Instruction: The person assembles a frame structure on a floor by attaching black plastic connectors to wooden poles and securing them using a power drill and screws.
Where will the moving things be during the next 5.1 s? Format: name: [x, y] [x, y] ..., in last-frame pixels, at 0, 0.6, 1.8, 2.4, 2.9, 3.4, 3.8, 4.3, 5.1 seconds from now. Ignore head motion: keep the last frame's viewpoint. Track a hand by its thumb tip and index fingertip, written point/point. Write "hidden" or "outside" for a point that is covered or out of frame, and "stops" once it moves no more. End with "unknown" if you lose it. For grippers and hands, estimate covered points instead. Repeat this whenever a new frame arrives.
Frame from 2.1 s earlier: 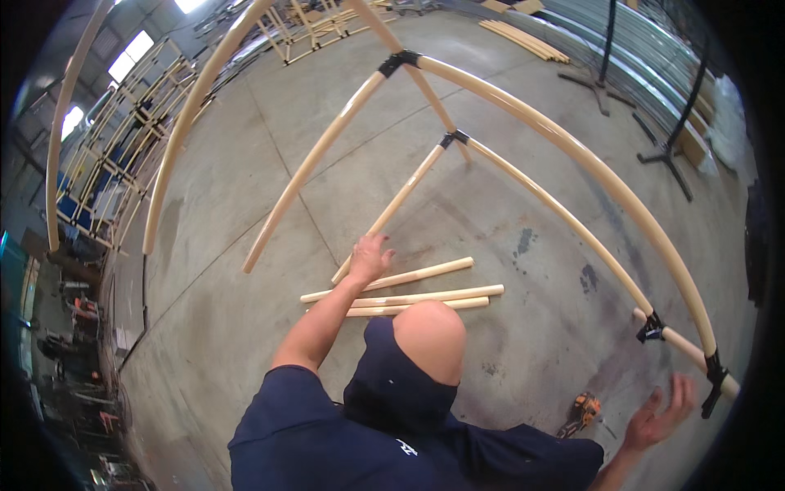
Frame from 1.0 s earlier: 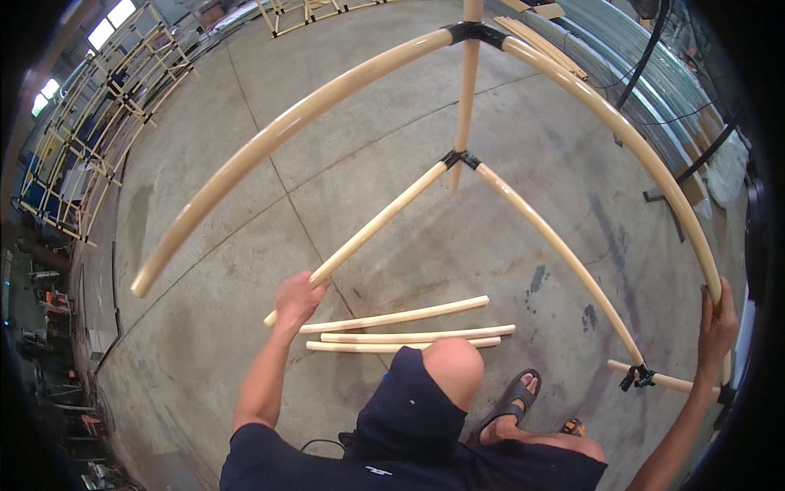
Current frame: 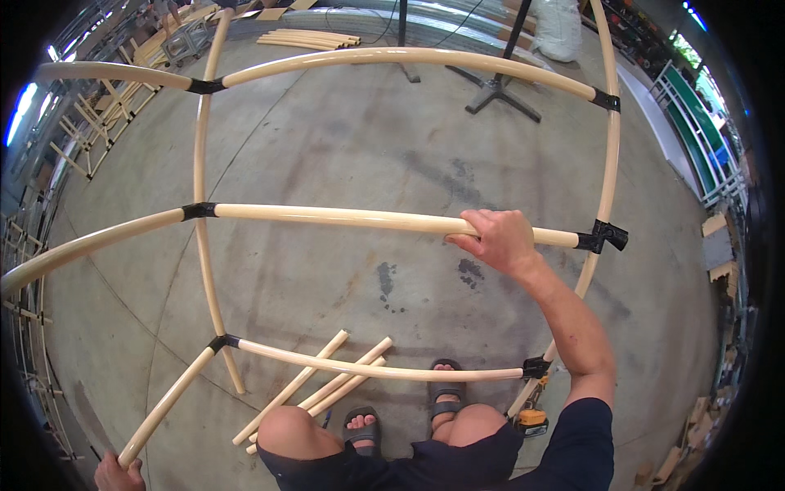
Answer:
wooden pole frame with black joints: [392, 221] [389, 215] [397, 217] [408, 214] [416, 217] [402, 222] [395, 218] [397, 228] [413, 229]
left hand: [136, 462]/[120, 464] [103, 382]/[78, 346] [173, 357]/[152, 345] [242, 364]/[226, 349] [295, 360]/[292, 337] [312, 352]/[310, 344] [302, 345]/[295, 329] [214, 346]/[204, 337] [218, 331]/[215, 333]
right hand: [454, 242]/[469, 225] [448, 233]/[459, 226] [454, 262]/[452, 240] [424, 438]/[418, 442] [524, 349]/[536, 337] [496, 358]/[510, 351] [518, 352]/[526, 353] [521, 310]/[543, 293] [532, 279]/[548, 266]

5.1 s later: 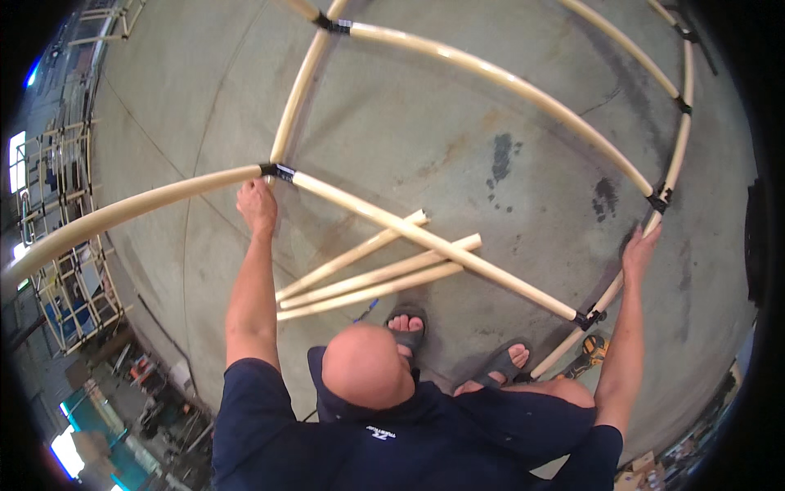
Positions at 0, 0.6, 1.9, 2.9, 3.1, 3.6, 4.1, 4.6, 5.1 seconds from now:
wooden pole frame with black joints: [527, 91] [557, 110] [547, 90] [561, 106] [552, 103] [534, 90] [565, 148] stops
short wooden pole: [350, 257] [350, 257] [351, 293] [339, 258] stops
left hand: [260, 182]/[257, 183] [250, 176]/[261, 193] [371, 290]/[365, 263] [271, 178]/[253, 172] [281, 182]/[248, 178] [286, 195]/[250, 181] [349, 172]/[324, 168] [510, 159]/[477, 141] [454, 151]/[413, 133]
right hand: [637, 224]/[656, 221] [620, 228]/[643, 218] [533, 269]/[531, 252] [638, 198]/[665, 200] [628, 201]/[659, 201] [615, 213]/[651, 207] [638, 225]/[649, 222] [691, 197]/[695, 182] [675, 254]/[676, 249]

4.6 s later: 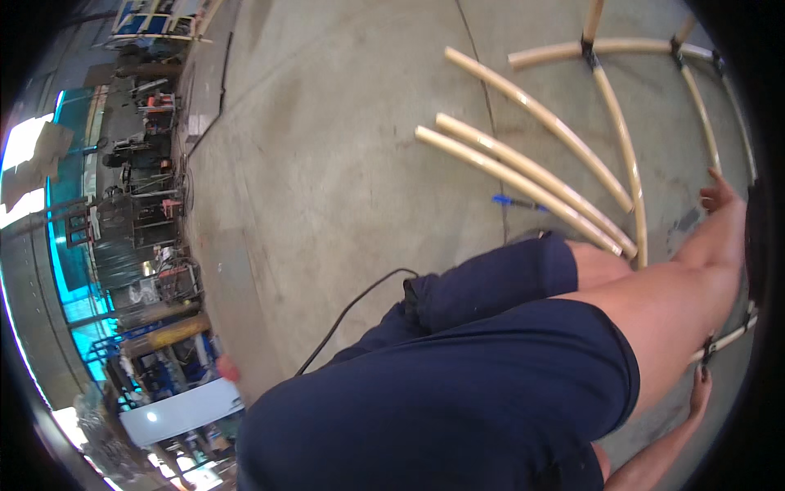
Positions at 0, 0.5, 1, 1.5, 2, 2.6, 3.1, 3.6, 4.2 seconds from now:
short wooden pole: [548, 119] [548, 119] [526, 128] [541, 140] [533, 139] stops
black connector half: [553, 370] [553, 370] [553, 370] [553, 370] [549, 367] [590, 389] [562, 383] stops
black connector half: [555, 374] [555, 374] [555, 374] [555, 374] [549, 372] [588, 393] [560, 387] stops
left hand: [712, 176]/[695, 155] [687, 146]/[672, 116] [514, 156]/[521, 141] [537, 171]/[553, 162] [611, 247]/[624, 248] [570, 395]/[577, 390] [550, 373]/[563, 373] [557, 369]/[560, 361] [552, 382]/[565, 373]
right hand: [717, 333]/[721, 330] [698, 353]/[696, 353] [627, 361]/[632, 359] [605, 364]/[609, 362] [531, 372]/[548, 368] [567, 394]/[579, 390] [548, 381]/[561, 380] stops

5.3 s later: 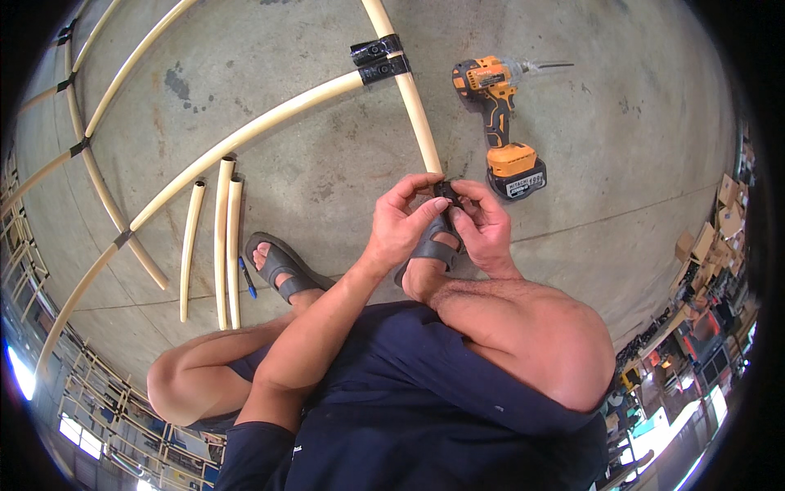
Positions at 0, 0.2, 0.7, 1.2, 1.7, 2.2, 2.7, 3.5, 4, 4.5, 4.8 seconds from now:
black connector half: [443, 193] [443, 194] [444, 212] [437, 195] [433, 194] [426, 194] [414, 198] [400, 176] [400, 178] [381, 202] [384, 194]
black connector half: [449, 194] [450, 195] [452, 214] [443, 193] [438, 193] [432, 192] [420, 198] [422, 187] [414, 164] stops
left hand: [442, 204]/[439, 179] [444, 206]/[441, 180] [436, 193]/[439, 182] [429, 199]/[426, 188] [426, 202]/[426, 195] [418, 192]/[424, 193] [404, 181]/[419, 194] [388, 173]/[396, 184] [371, 168]/[374, 175] [361, 165]/[367, 172] [367, 162]/[371, 172]
right hand: [455, 212]/[456, 186] [456, 212]/[457, 188] [457, 205]/[453, 186] [455, 194]/[445, 181] [445, 187]/[441, 192] [441, 187]/[439, 191] [427, 199]/[427, 192] [438, 191]/[433, 180] [412, 201]/[414, 179] [402, 212]/[397, 205] [404, 211]/[397, 191]

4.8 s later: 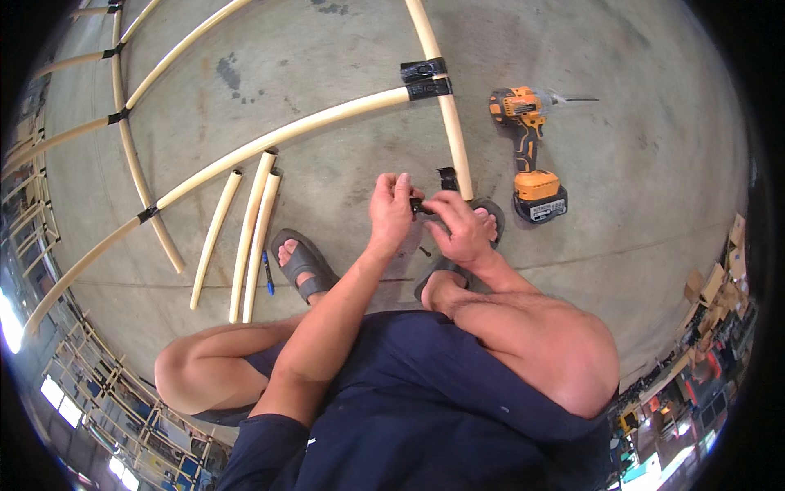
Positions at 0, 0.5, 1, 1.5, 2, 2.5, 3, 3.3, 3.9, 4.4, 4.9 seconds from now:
black connector half: [417, 206] [419, 187] [430, 166] [450, 158] [451, 162] [446, 172] [448, 175] [470, 169] [492, 164] [495, 168] [481, 163]
black connector half: [448, 179] [446, 181] [456, 177] [473, 160] [472, 158] [469, 163] [456, 174] [477, 169] [489, 159] [492, 162] [482, 159]
left hand: [405, 174]/[406, 185] [404, 159]/[399, 164] [414, 144]/[411, 151] [438, 139]/[430, 143] [439, 141]/[438, 147] [430, 151]/[439, 157] [423, 152]/[436, 161] [430, 162]/[438, 170] [463, 163]/[463, 164] [474, 168]/[481, 164] [460, 159]/[458, 158]
right hand: [434, 224]/[431, 204] [452, 198]/[448, 174] [467, 190]/[462, 176] [475, 164]/[474, 155] [474, 156]/[467, 152] [466, 172]/[473, 153] [451, 188]/[455, 156] [471, 179]/[474, 158] [502, 171]/[506, 151] [500, 172]/[506, 153] [485, 171]/[490, 153]

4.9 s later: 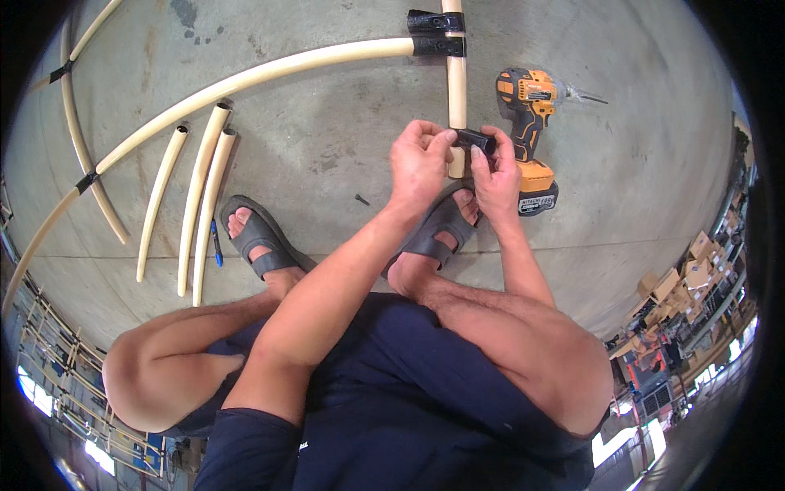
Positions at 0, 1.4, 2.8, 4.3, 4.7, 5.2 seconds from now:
black connector half: [473, 141] [480, 143] [459, 139] [425, 92] [435, 93] [452, 99]
black connector half: [478, 139] [485, 139] [463, 135] [473, 92] [463, 95] [464, 100]
left hand: [450, 133]/[446, 131] [457, 155]/[455, 137] [445, 147]/[441, 132] [420, 107]/[410, 89] [432, 102]/[436, 84] [439, 102]/[439, 95]
right hand: [477, 151]/[485, 132] [491, 161]/[486, 133] [457, 144]/[459, 114] [464, 102]/[469, 81] [458, 106]/[461, 77] [444, 100]/[464, 72]

